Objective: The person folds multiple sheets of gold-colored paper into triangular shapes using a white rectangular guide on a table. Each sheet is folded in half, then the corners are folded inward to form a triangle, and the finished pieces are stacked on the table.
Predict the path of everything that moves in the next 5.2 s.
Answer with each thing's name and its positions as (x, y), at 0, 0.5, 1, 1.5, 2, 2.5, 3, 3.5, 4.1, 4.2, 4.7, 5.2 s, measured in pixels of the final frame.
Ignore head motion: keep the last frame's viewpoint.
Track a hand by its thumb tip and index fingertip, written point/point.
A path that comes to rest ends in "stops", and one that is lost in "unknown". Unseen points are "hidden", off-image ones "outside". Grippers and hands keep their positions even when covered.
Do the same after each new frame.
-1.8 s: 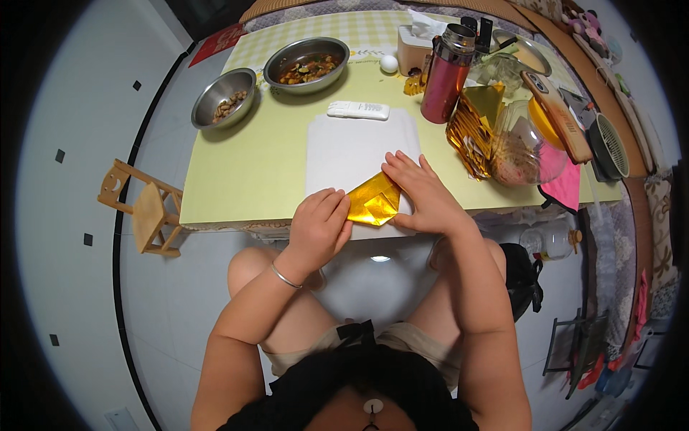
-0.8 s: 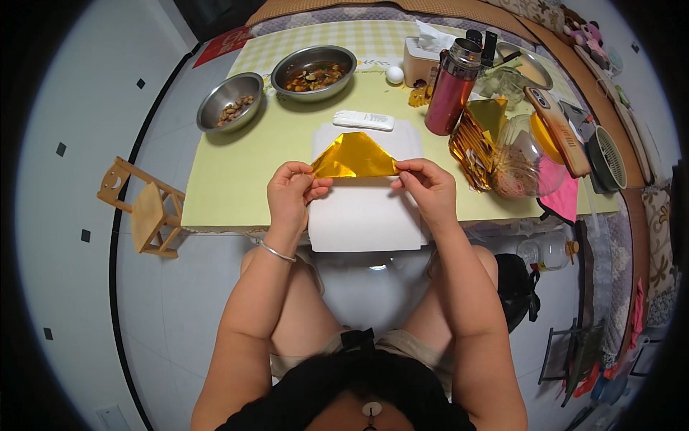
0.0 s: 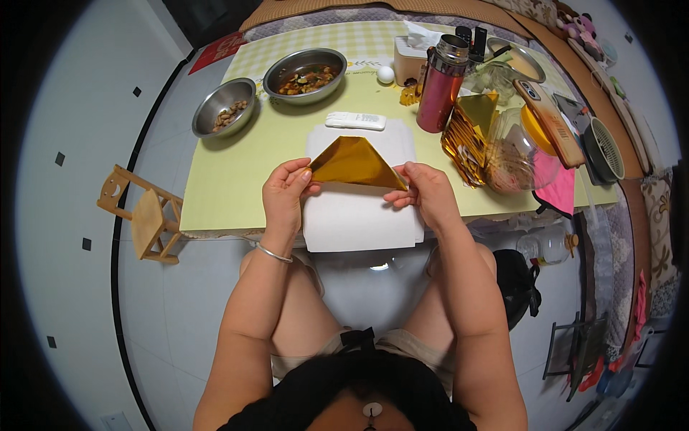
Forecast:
gold foil paper sheet: (354, 164) (353, 166) (353, 169) (352, 174) (440, 118) (475, 108) stops
gold foil paper sheet with white back: hidden hidden (359, 218) (359, 218) (359, 218) (359, 218) (359, 218) (359, 218) (361, 193) (360, 193) (362, 191) (360, 183)
left hand: (306, 171)/(306, 160) (310, 172)/(311, 163) (310, 177)/(311, 176) (310, 189)/(307, 187) (404, 155)/(398, 154) (463, 121)/(460, 128) (373, 171)/(366, 165) (341, 247)/(343, 198) (336, 247)/(341, 195) (339, 249)/(342, 195) (336, 249)/(337, 192) (321, 204)/(316, 203)
right hand: (405, 164)/(393, 169) (395, 177)/(391, 176) (390, 177)/(386, 180) (391, 179)/(387, 177) (374, 195)/(372, 187) (370, 192)/(368, 186) (374, 203)/(371, 193) (390, 238)/(379, 198) (394, 237)/(381, 198) (395, 235)/(380, 199) (421, 216)/(399, 188) (402, 184)/(402, 180)

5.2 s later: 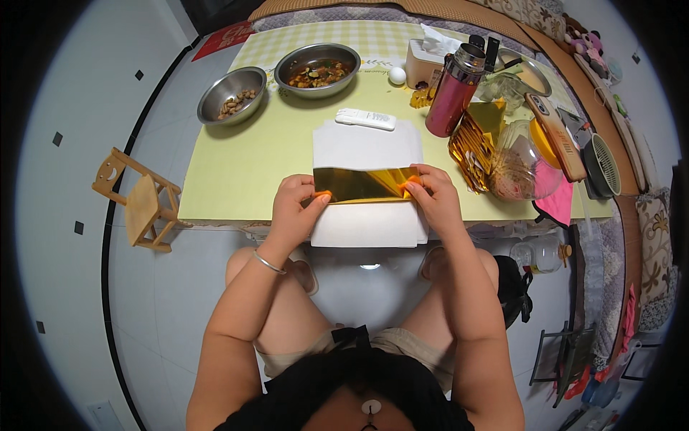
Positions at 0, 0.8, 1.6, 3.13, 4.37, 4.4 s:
left hand: (326, 200)/(320, 198) (322, 182)/(310, 193) (334, 174)/(333, 155) (317, 178)/(318, 177) (320, 198)/(310, 199) (319, 198)/(310, 199)
right hand: (408, 185)/(408, 181) (405, 179)/(416, 191) (404, 181)/(415, 191) (405, 173)/(404, 165) (409, 205)/(418, 211) (408, 205)/(418, 212)

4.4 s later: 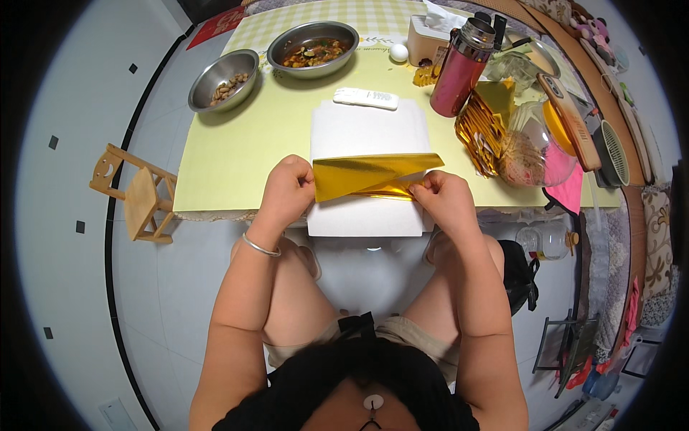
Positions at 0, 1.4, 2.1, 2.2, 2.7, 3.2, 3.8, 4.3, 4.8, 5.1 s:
gold foil paper sheet with white back: (368, 176) (368, 188) (367, 187) (364, 186) (365, 186) (368, 181) (380, 182) (385, 205) (385, 189) (383, 188)
left hand: (319, 183)/(308, 185) (323, 184)/(317, 174) (337, 196)/(358, 183) (324, 197)/(342, 178) (363, 240)/(333, 177) (373, 226)/(342, 170) (376, 196)/(364, 178) (384, 211)/(385, 186) (341, 196)/(358, 192) (337, 172)/(350, 171)
right hand: (413, 189)/(424, 196) (412, 189)/(421, 201) (363, 229)/(374, 181) (365, 230)/(377, 181) (386, 218)/(396, 176) (407, 193)/(403, 171) (409, 188)/(404, 174) (400, 198)/(401, 196) (434, 216)/(428, 180) (418, 214)/(405, 202)

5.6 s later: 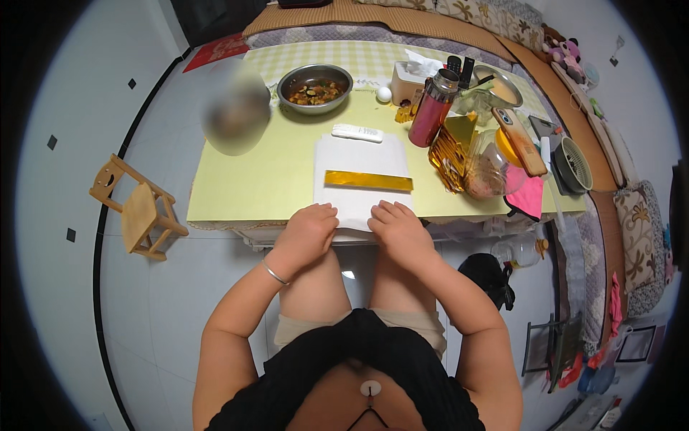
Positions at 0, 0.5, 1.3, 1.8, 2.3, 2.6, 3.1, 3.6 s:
gold foil paper sheet with white back: (365, 197) (358, 196) (355, 188) (361, 185) (360, 183) (357, 187) (362, 183) (356, 171)
left hand: (334, 229)/(334, 225) (329, 206)/(327, 204) (326, 190)/(318, 184) (370, 230)/(355, 186) (370, 234)/(363, 191) (367, 241)/(362, 195) (342, 219)/(348, 184) (368, 195)/(361, 195)
right hand: (378, 232)/(378, 226) (385, 201)/(386, 198) (376, 176)/(385, 176) (383, 172)/(392, 174) (385, 173)/(389, 164) (359, 217)/(369, 178) (384, 213)/(389, 188) (381, 187)/(387, 184)

